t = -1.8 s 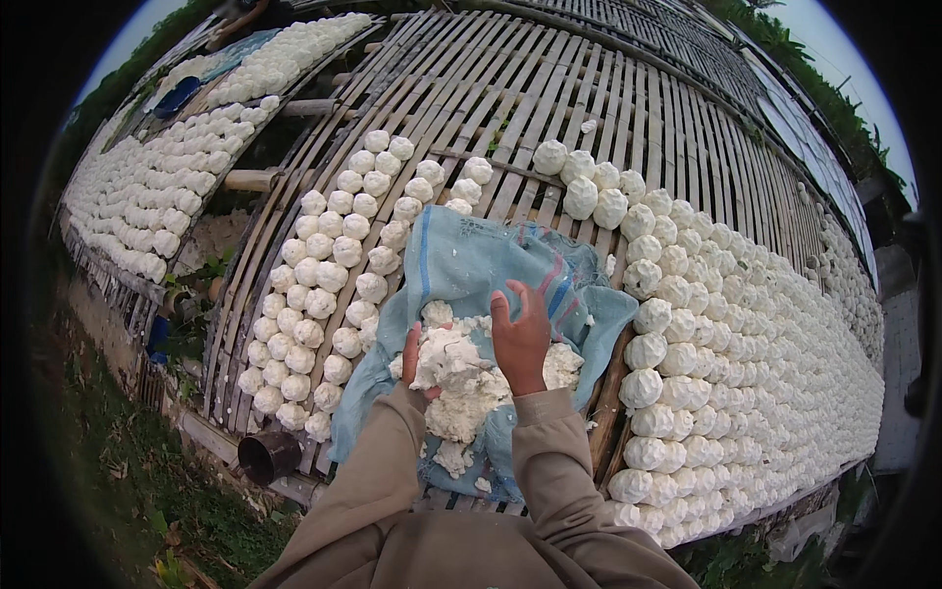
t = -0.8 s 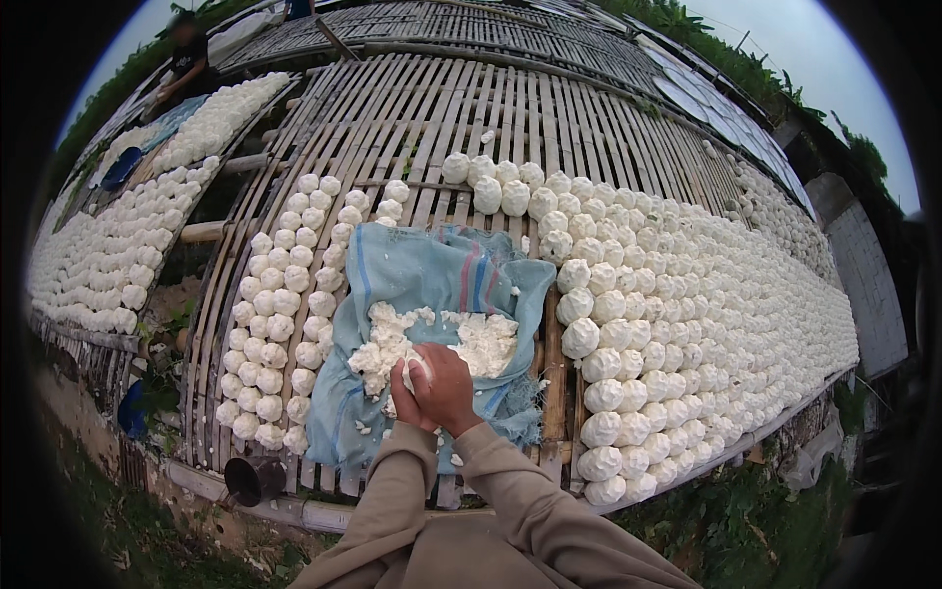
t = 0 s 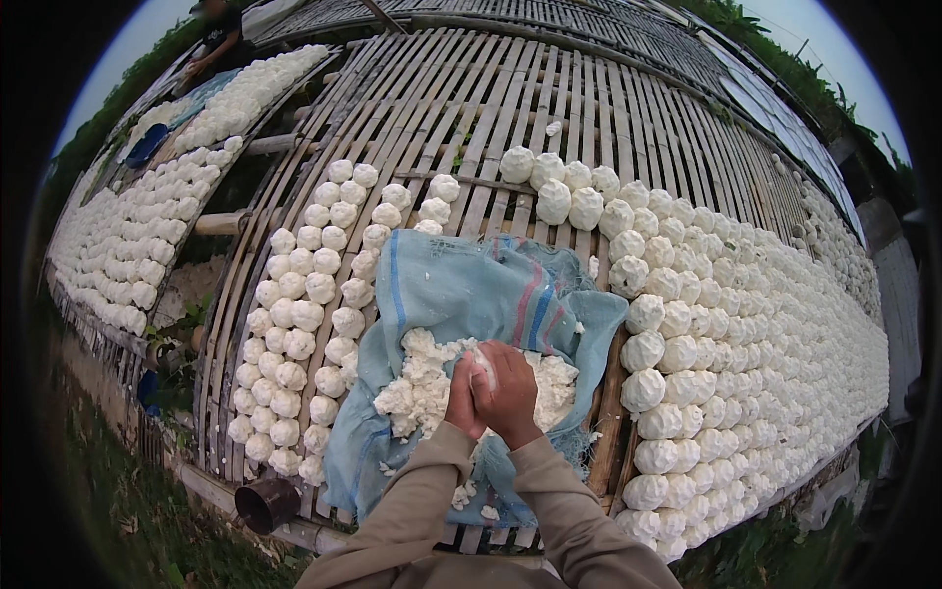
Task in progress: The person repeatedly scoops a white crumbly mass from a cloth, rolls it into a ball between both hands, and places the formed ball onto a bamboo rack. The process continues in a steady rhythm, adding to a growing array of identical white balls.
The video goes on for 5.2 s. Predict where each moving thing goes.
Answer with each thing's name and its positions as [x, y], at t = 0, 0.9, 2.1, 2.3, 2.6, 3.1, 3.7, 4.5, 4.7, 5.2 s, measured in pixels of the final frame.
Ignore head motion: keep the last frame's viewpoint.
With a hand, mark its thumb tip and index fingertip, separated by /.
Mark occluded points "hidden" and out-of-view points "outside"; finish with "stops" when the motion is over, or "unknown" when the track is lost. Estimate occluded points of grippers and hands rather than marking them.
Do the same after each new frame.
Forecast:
white molded ball: [480, 374] [512, 193] stops
white molded ball: hidden hidden hidden hidden hidden [430, 416] [431, 466] [426, 447] [428, 425] [541, 343]
blue striped cloth sack: [474, 324] [474, 324] [429, 372] [462, 348] stops
left hand: [453, 354]/[489, 351] [411, 417]/[386, 390] [359, 449]/[343, 435] [461, 438]/[430, 412] [451, 392]/[443, 380] [402, 376]/[436, 374] [400, 444]/[436, 428] [386, 419]/[432, 411] [391, 404]/[437, 395] [474, 328]/[498, 325]
right hand: [470, 368]/[489, 339] [494, 199]/[508, 173] [470, 417]/[474, 373] [450, 446]/[449, 404] [445, 404]/[447, 380] [438, 378]/[461, 351] [456, 450]/[469, 426] [454, 439]/[478, 415] [429, 424]/[453, 391] [542, 340]/[562, 320]

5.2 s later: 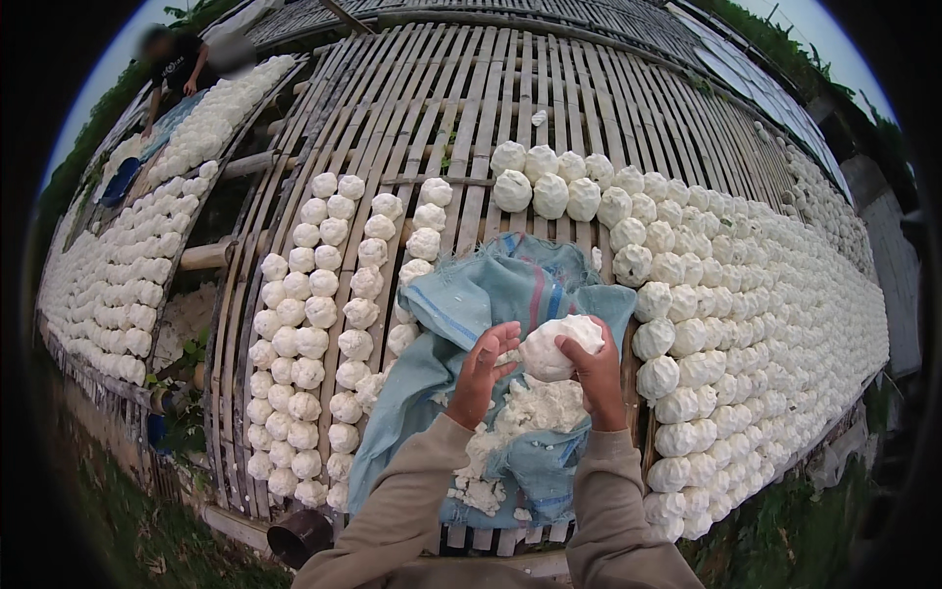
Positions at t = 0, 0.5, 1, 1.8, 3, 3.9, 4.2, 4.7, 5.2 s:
white molded ball: [559, 348] [602, 227] stops
blue striped cloth sack: [493, 346] [493, 346] [493, 346] [493, 346] [495, 391] [487, 391] [490, 392] [488, 395] [490, 402]
pile of white crumbly mass: [537, 408] [537, 408] [537, 408] [537, 408] [522, 395] stops
left hand: [491, 341]/[513, 333] [506, 425]/[502, 404] [503, 377]/[496, 357] [487, 479]/[482, 448] [380, 471]/[385, 466] [534, 484]/[528, 466] [548, 471]/[506, 436] [530, 445]/[510, 420] [514, 455]/[509, 445]
right hand: [560, 345]/[576, 320] [586, 221]/[616, 208] [554, 400]/[596, 369] [564, 488]/[599, 454] [634, 455]/[627, 460] [583, 433]/[587, 416] [590, 419]/[580, 413] [581, 406]/[562, 399] [591, 441]/[595, 431]

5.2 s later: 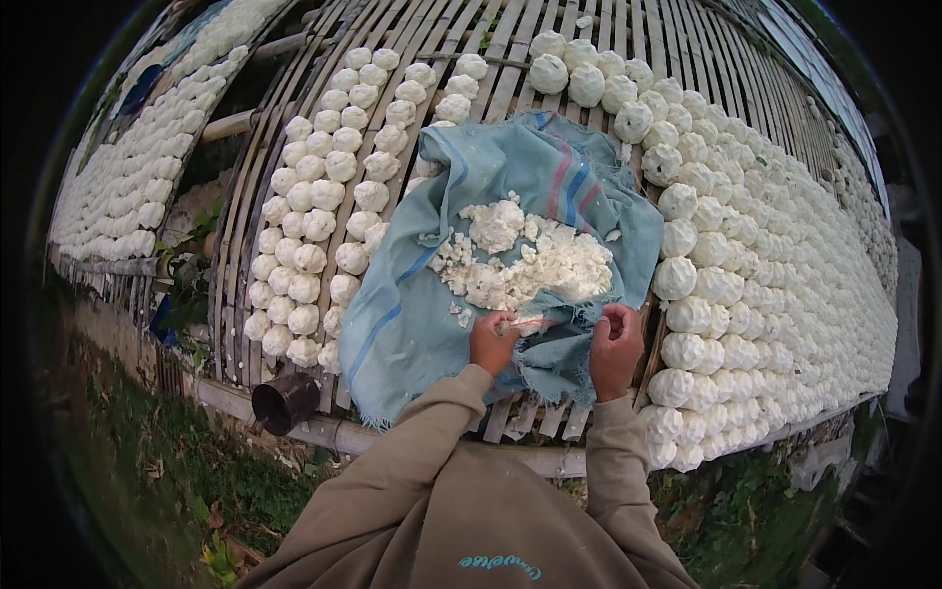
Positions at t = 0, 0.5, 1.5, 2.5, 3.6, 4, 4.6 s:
white molded ball: hidden hidden hidden hidden [476, 311] [473, 346] [446, 329]
left hand: [517, 331]/[514, 320] [545, 370]/[551, 360] [549, 343]/[546, 307] [580, 422]/[583, 419] [470, 293]/[474, 291] [461, 319]/[467, 314] [414, 304]/[454, 297]
right hand: [599, 325]/[604, 316] [555, 305]/[545, 311] [594, 364]/[602, 358] [570, 281]/[587, 274] [466, 335]/[478, 293] [446, 361]/[473, 318] [466, 303]/[478, 281]

